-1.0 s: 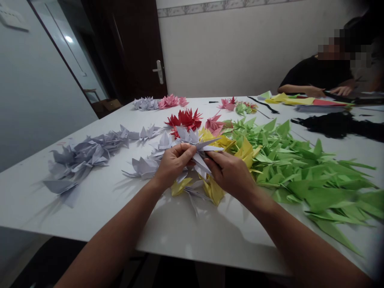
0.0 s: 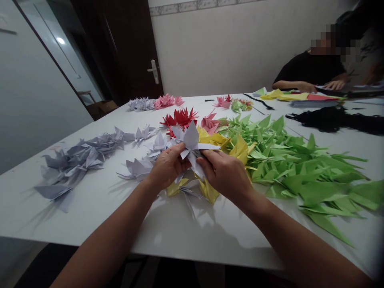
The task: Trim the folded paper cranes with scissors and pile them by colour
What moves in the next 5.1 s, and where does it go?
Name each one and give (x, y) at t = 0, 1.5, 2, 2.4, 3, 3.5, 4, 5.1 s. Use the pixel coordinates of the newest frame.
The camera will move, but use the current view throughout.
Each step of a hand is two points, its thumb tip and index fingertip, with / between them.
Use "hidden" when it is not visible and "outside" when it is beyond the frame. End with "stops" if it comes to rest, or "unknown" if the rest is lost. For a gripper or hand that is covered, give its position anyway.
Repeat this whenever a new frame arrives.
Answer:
small black scissors: (208, 162) (224, 146) (233, 144) (219, 151) (220, 158) (226, 147) (209, 162) (209, 162)
left hand: (186, 143)/(189, 148) (196, 154)/(196, 152) (192, 155)/(190, 144) (197, 160)/(195, 145) (195, 157)/(191, 143) (189, 153)/(186, 140) (188, 154)/(190, 141) (192, 158)/(195, 144)
right hand: (200, 159)/(200, 158) (206, 151)/(212, 149) (212, 144)/(215, 141) (199, 155)/(203, 155) (201, 150)/(206, 154) (226, 132)/(215, 139) (197, 160)/(192, 152) (200, 159)/(194, 155)

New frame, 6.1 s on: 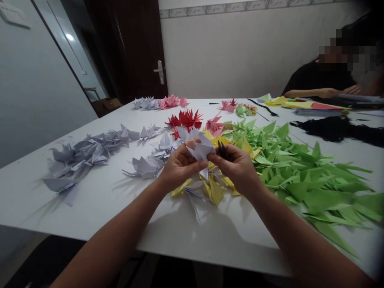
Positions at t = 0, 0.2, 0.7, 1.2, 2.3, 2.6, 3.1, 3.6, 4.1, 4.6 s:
small black scissors: (223, 152) (221, 153) (236, 144) (244, 142) (232, 153) (218, 161) hidden hidden hidden hidden
lavender paper crane: (201, 149) (199, 146) (170, 130) hidden hidden hidden hidden hidden hidden hidden
lavender paper crane: (60, 185) (60, 185) (60, 185) (60, 185) (89, 152) (189, 145) (192, 148) (193, 151) (199, 154) (200, 154)
left hand: (207, 164)/(202, 142) (205, 156)/(195, 134) (171, 137)/(169, 130) (142, 153)/(127, 133) (95, 150)/(92, 148) (190, 139)/(186, 140) (192, 150)/(187, 155) (191, 152)/(189, 153) (195, 154)/(191, 158) (195, 154)/(193, 153)
right hand: (208, 156)/(213, 156) (206, 157)/(212, 157) (223, 143)/(223, 150) (228, 141)/(229, 150) (219, 152)/(217, 147) (210, 165)/(208, 143) (203, 160)/(196, 159) (204, 160)/(210, 173) (203, 158)/(208, 173) (204, 158)/(213, 174)

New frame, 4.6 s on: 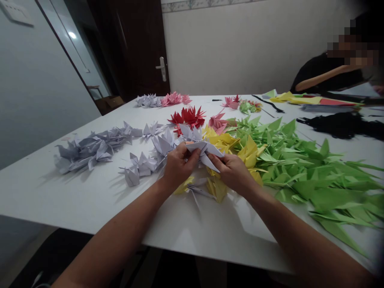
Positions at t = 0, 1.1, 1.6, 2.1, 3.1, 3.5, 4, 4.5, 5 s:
lavender paper crane: (203, 150) (200, 149) (194, 144) (195, 145) hidden hidden hidden hidden hidden
lavender paper crane: hidden hidden hidden hidden hidden hidden (97, 154) (192, 137) (196, 147)
left hand: (198, 151)/(196, 150) (211, 160)/(203, 142) (199, 146)/(191, 134) (200, 148)/(194, 134) (167, 145)/(176, 130) (119, 145)/(115, 135) (95, 167)/(98, 157) (192, 138)/(190, 125) (195, 150)/(196, 142)
right hand: (207, 155)/(217, 170) (210, 155)/(212, 148) (211, 153)/(205, 147) (211, 154)/(204, 148) (213, 150)/(212, 143) (212, 154)/(210, 145) (211, 155)/(209, 147) (214, 151)/(212, 141) (210, 156)/(206, 147)

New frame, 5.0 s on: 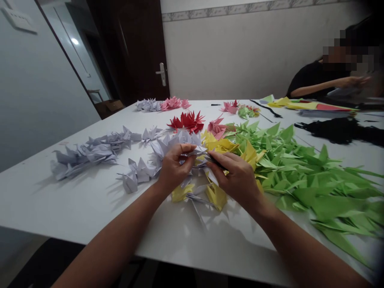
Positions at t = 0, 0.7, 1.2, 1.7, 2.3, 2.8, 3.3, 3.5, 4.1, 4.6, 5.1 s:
small black scissors: (217, 163) (218, 165) (217, 163) (219, 166) (216, 168) (215, 168) (217, 166) (218, 166) (219, 167) (218, 167) (225, 161)
lavender paper crane: (195, 153) (200, 154) (190, 145) (197, 153) (199, 156) (204, 158) (209, 157) (209, 157) (210, 158) (210, 158) (195, 145)
left hand: (194, 156)/(195, 148) (196, 158)/(199, 151) (187, 144)/(179, 140) (192, 151)/(190, 144) (193, 151)/(194, 147) (203, 157)/(202, 149) (206, 164)/(208, 150) (206, 164)/(208, 151) (208, 166)/(209, 152) (208, 166)/(209, 151) (190, 147)/(189, 138)
right hand: (210, 163)/(206, 153) (211, 161)/(207, 153) (210, 163)/(204, 152) (209, 165)/(202, 154) (205, 167)/(198, 158) (205, 166)/(200, 159) (208, 164)/(202, 158) (208, 164)/(204, 157) (208, 163)/(204, 157) (208, 163)/(202, 156) (212, 160)/(209, 151)

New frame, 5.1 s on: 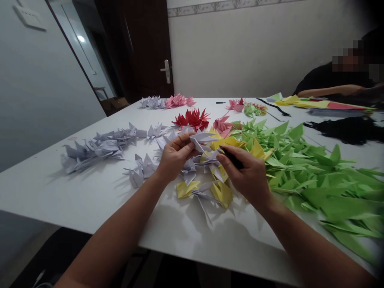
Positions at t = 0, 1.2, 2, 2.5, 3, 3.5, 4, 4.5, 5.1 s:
small black scissors: (232, 158) (225, 161) (227, 162) (227, 161) (237, 154) (230, 163) hidden hidden (223, 185)
lavender paper crane: hidden hidden hidden (102, 144) (207, 149) (209, 155) (205, 158) (193, 145) (206, 156)
left hand: (197, 143)/(196, 134) (155, 133)/(158, 124) (109, 152)/(108, 148) (106, 143)/(105, 138) (205, 156)/(210, 156) (206, 172)/(211, 166) (205, 168)/(198, 146) (194, 150)/(178, 138) (202, 161)/(193, 146)
right hand: (220, 156)/(217, 147) (214, 161)/(213, 153) (214, 161)/(215, 153) (215, 161)/(215, 154) (225, 151)/(222, 144) (216, 159)/(213, 160) (212, 163)/(208, 167) (208, 169)/(199, 165) (206, 164)/(210, 176)

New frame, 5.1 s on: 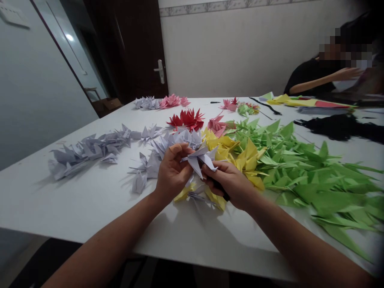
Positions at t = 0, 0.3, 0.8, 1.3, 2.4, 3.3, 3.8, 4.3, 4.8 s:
small black scissors: (218, 186) (219, 186) (220, 185) (215, 175) (209, 168) (225, 152) (223, 159) (219, 161) (223, 159)
lavender paper crane: (201, 158) (202, 160) (203, 162) (183, 153) (192, 150) hidden hidden hidden hidden
lavender paper crane: hidden hidden hidden hidden hidden hidden hidden (103, 154) (141, 126)
left hand: (197, 163)/(187, 147) (197, 165)/(190, 149) (199, 167)/(194, 149) (183, 148)/(179, 150) (193, 154)/(189, 155) (160, 145)/(166, 129) (168, 146)/(168, 137) (116, 160)/(116, 156) (138, 126)/(138, 123)
right hand: (200, 165)/(205, 178) (203, 164)/(206, 175) (203, 164)/(208, 176) (204, 165)/(198, 164) (202, 169)/(194, 166) (216, 153)/(214, 148) (212, 159)/(212, 150) (209, 163)/(207, 154) (214, 160)/(210, 146)

